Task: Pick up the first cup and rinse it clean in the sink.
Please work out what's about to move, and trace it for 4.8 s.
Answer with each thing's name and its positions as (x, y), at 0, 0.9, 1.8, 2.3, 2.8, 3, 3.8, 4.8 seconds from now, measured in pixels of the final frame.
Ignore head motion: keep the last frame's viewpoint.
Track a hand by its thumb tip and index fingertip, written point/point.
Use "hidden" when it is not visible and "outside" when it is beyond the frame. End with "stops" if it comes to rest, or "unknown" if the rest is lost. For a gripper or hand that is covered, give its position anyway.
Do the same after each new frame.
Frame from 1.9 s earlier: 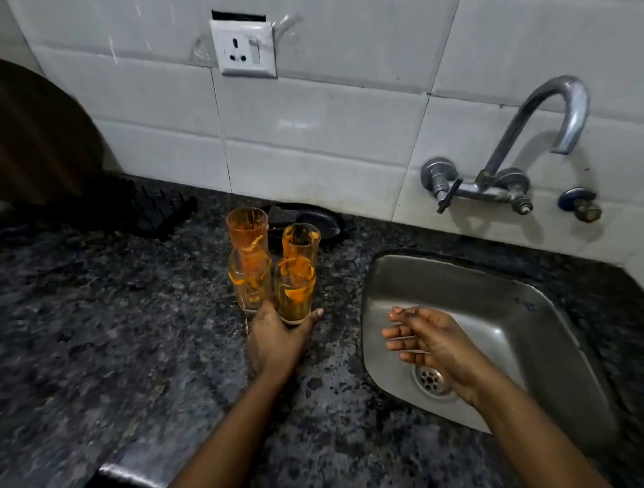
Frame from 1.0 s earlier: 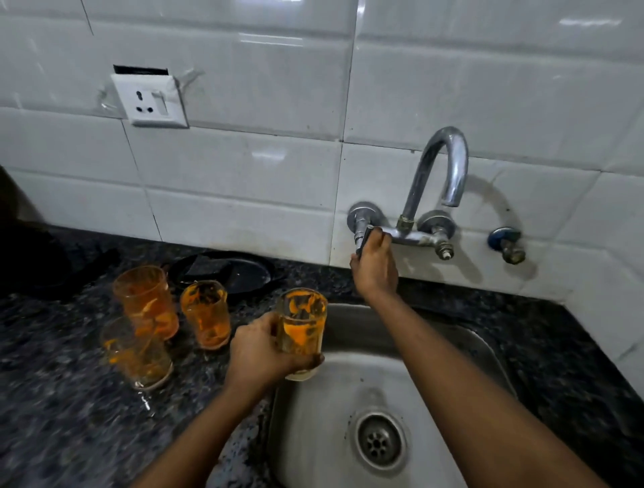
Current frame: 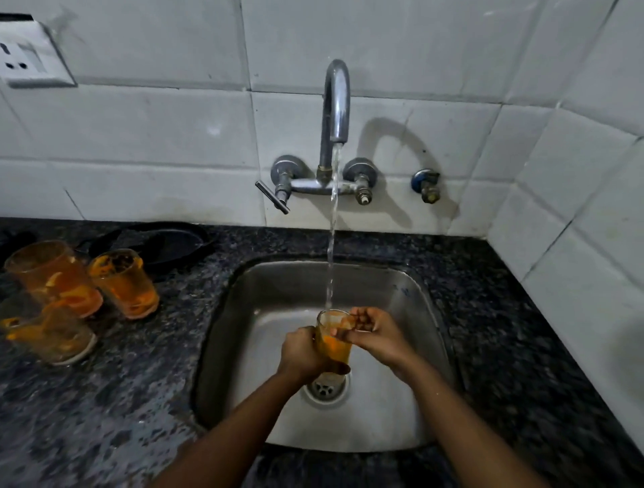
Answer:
clear drinking glass: (334, 340) (334, 378) (335, 303) (328, 295) (339, 281) (340, 288) (340, 287) (336, 277)
left hand: (354, 365)/(331, 346) (325, 332)/(329, 347) (340, 280)/(342, 294) (326, 318)/(348, 304) (349, 254)/(366, 266) (338, 311)/(357, 286) (316, 276)/(334, 284) (341, 254)/(344, 275)
right hand: (331, 335)/(344, 316) (316, 352)/(311, 359) (326, 329)/(340, 300) (333, 310)/(331, 273) (346, 289)/(339, 254) (350, 293)/(338, 261) (353, 281)/(336, 256) (330, 298)/(346, 261)

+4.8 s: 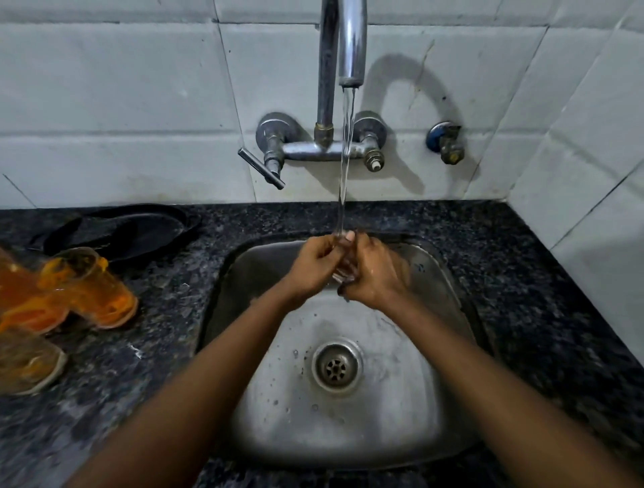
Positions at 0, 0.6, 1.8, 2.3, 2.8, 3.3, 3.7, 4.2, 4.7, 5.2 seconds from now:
clear drinking glass: (346, 262) (347, 286) (342, 271) (347, 281) (344, 282) (339, 276) (346, 263) (334, 267) (344, 276) (338, 263)
left hand: (353, 235)/(356, 259) (341, 237)/(346, 248) (351, 227)/(343, 244) (351, 234)/(340, 248) (351, 240)/(344, 254) (361, 231)/(356, 271) (333, 282)/(370, 266) (314, 228)/(329, 244) (347, 228)/(348, 246) (297, 217)/(330, 216)
right hand: (340, 286)/(356, 240) (332, 305)/(331, 295) (331, 304)/(352, 275) (322, 306)/(329, 288) (324, 313)/(337, 295) (335, 312)/(341, 276) (358, 279)/(350, 232) (349, 300)/(329, 241) (338, 315)/(354, 255) (332, 303)/(334, 249)

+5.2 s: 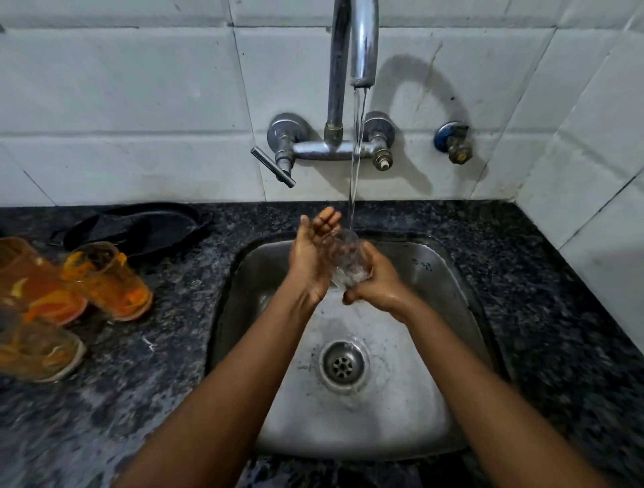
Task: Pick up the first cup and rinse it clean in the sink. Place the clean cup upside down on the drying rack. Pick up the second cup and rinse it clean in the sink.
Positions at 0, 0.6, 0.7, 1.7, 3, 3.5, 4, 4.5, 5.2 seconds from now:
clear drinking glass: (346, 260) (339, 264) (336, 262) (358, 257) outside outside outside outside outside
clear drinking glass: (36, 348) (36, 348) (36, 348) (36, 348) (36, 348) (36, 348) (36, 348) (36, 348) (211, 327)
left hand: (307, 215)/(339, 214) (303, 250)/(323, 258) (299, 253)/(315, 259) (279, 201)/(264, 180) outside outside outside outside (200, 361)/(182, 314)
right hand: (341, 299)/(342, 247) (340, 283)/(350, 254) (333, 277)/(349, 246) (374, 227)/(376, 240) outside outside outside outside (174, 428)/(195, 352)

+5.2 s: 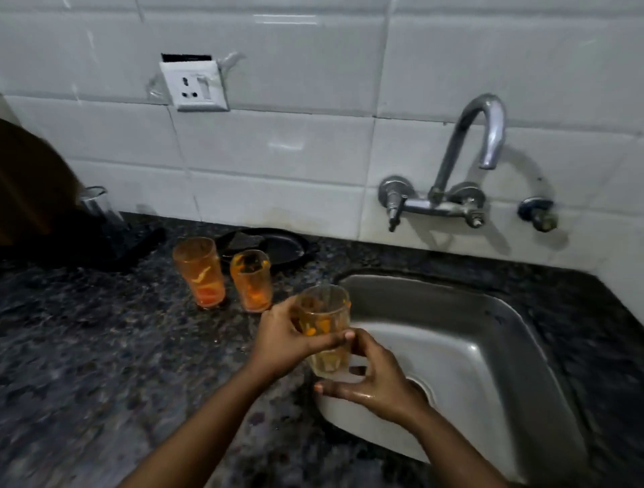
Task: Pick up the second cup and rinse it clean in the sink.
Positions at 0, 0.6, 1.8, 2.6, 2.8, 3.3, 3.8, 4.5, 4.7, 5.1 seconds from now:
clear drinking glass: (326, 328) (441, 300) (442, 311) (446, 298) (455, 293) (452, 281) (444, 271) (447, 276) (458, 270) (450, 273)
left hand: (349, 340)/(327, 307) (414, 203)/(394, 239) (428, 314)/(465, 313) (458, 257)/(454, 276) (464, 245)/(457, 267) (477, 234)/(471, 258) (437, 278)/(458, 272) (464, 225)/(463, 248) (461, 220)/(455, 243) (464, 222)/(456, 243)
right hand: (318, 389)/(331, 338) (433, 322)/(447, 305) (452, 325)/(455, 297) (445, 336)/(453, 304) (449, 318)/(454, 307) (447, 300)/(450, 286) (455, 288)/(456, 243) (447, 302)/(470, 243) (465, 282)/(463, 264) (444, 294)/(447, 279)

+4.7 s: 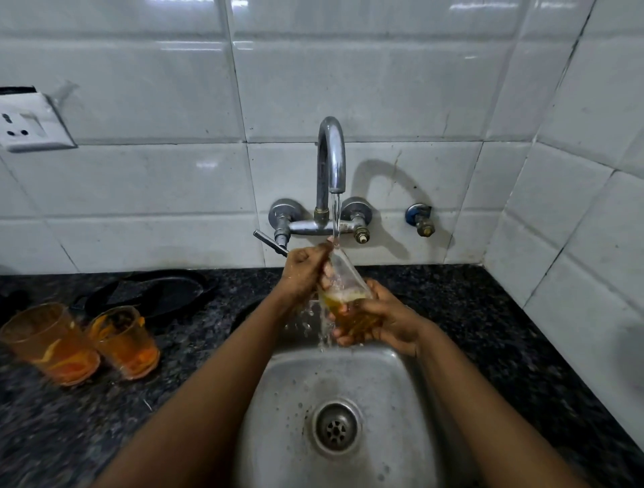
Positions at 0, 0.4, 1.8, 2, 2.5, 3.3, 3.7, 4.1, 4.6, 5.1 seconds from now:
clear drinking glass: (346, 290) (341, 294) (355, 289) (352, 288) (354, 279) (345, 291) (347, 291) (346, 303) (342, 299) (341, 299)
left hand: (333, 242)/(328, 267) (337, 243)/(329, 268) (341, 301)/(351, 281) (352, 322)/(373, 290) (348, 294)/(369, 286) (347, 246)/(342, 267) (351, 242)/(336, 267) (351, 256)/(334, 279) (351, 252)/(344, 278) (349, 249)/(343, 272)
right hand: (340, 308)/(342, 286) (324, 323)/(334, 303) (371, 293)/(368, 263) (361, 286)/(356, 256) (353, 299)/(364, 261) (331, 327)/(348, 304) (328, 318)/(335, 302) (328, 327)/(334, 307) (326, 328)/(346, 306) (325, 321)/(353, 290)

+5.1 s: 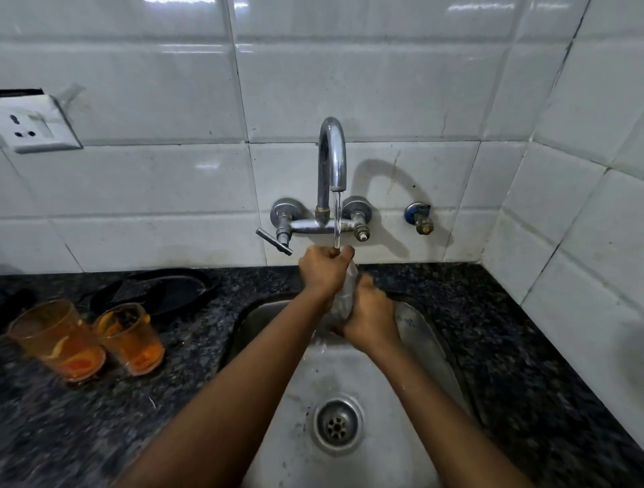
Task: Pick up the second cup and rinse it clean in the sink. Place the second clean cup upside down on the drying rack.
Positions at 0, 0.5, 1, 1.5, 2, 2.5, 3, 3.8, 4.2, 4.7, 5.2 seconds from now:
clear drinking glass: (342, 295) (342, 297) (337, 294) (329, 294) (320, 294) (337, 293) (328, 328) outside outside outside outside
left hand: (350, 246)/(344, 268) (352, 248)/(348, 277) (329, 325)/(358, 304) (287, 272)/(298, 274) (280, 248)/(281, 262) (285, 235)/(272, 237) (266, 307)/(255, 314) outside outside outside outside
right hand: (327, 316)/(354, 286) (326, 331)/(341, 304) (343, 307)/(337, 268) (334, 323)/(339, 277) (317, 303)/(328, 280) (325, 317)/(345, 284) (332, 343)/(329, 296) outside outside outside outside

